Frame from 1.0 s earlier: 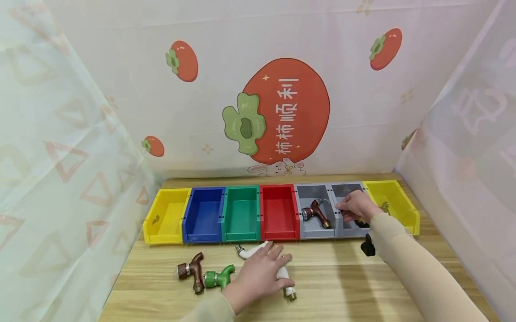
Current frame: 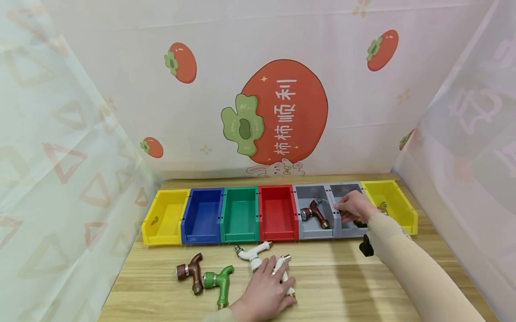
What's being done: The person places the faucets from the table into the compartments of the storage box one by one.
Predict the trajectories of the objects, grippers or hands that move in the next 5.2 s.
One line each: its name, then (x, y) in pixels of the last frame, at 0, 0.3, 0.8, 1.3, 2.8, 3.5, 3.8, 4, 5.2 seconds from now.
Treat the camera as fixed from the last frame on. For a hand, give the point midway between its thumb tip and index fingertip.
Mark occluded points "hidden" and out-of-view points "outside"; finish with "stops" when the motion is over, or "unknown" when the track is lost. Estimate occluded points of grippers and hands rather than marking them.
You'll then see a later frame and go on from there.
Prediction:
white faucet: (280, 271) (280, 270) (283, 272) (282, 272) (279, 242) (274, 216) (274, 212) (274, 210) (277, 204)
left hand: (293, 293) (290, 292) (291, 298) (291, 299) (285, 266) (281, 239) (280, 233) (281, 230) (285, 224)

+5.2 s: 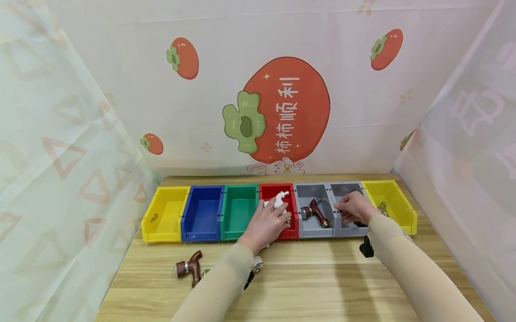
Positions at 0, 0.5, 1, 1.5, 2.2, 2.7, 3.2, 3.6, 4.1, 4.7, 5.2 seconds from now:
white faucet: (257, 261) (257, 261) (257, 261) (257, 261) (257, 261) (257, 261) (257, 261) (257, 261) (257, 261) (267, 254) (275, 260)
left hand: (286, 222) (287, 221) (288, 222) (288, 222) (285, 222) (280, 226) (269, 237) (264, 251) (264, 264) (273, 266) (279, 280)

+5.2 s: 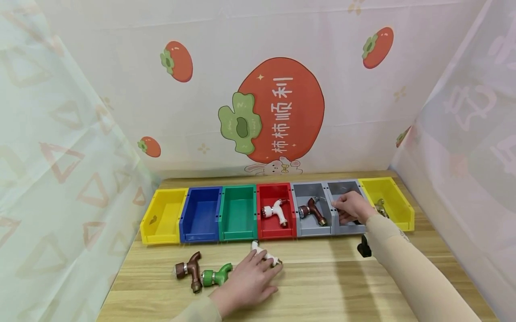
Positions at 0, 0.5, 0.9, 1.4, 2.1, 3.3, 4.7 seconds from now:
white faucet: (262, 255) (261, 255) (268, 258) (272, 260) (265, 259) (260, 244) (242, 210)
left hand: (277, 278) (266, 266) (278, 270) (282, 280) (274, 282) (266, 268) (247, 229)

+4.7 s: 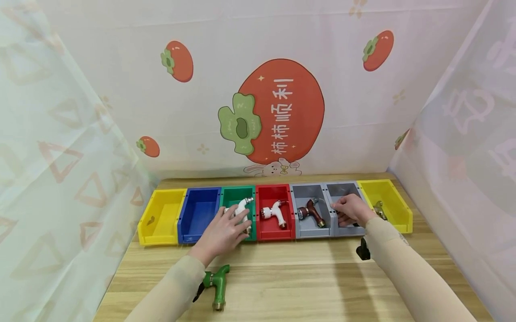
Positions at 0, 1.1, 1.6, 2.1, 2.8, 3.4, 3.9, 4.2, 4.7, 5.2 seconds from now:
left hand: (246, 230) (245, 225) (245, 224) (246, 223) (242, 231) (235, 257) (228, 288) (225, 296) (222, 301) (221, 304)

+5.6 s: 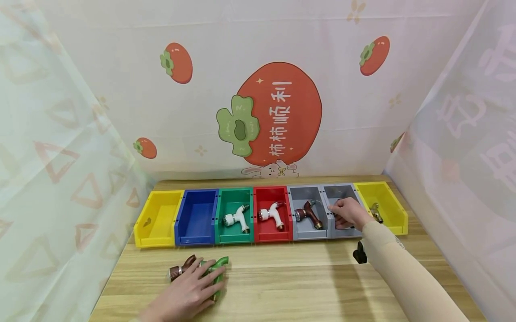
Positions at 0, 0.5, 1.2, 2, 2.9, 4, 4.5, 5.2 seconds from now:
green faucet: (215, 271) (207, 249) (200, 223) (199, 214) (200, 212) (204, 219) stops
left hand: (217, 296) (209, 270) (203, 242) (203, 229) (204, 227) (200, 227) (194, 230) (196, 256)

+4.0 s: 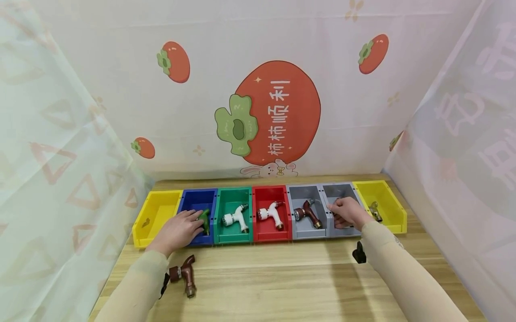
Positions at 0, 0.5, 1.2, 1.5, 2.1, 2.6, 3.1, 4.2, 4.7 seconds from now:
brown faucet: (185, 272) (185, 272) (185, 272) (185, 272) (184, 272) (184, 274) (183, 274) (165, 243) (156, 228)
left hand: (199, 227) (193, 230) (195, 256) (197, 279) (192, 298) (192, 297) (192, 296) (172, 265) (164, 246)

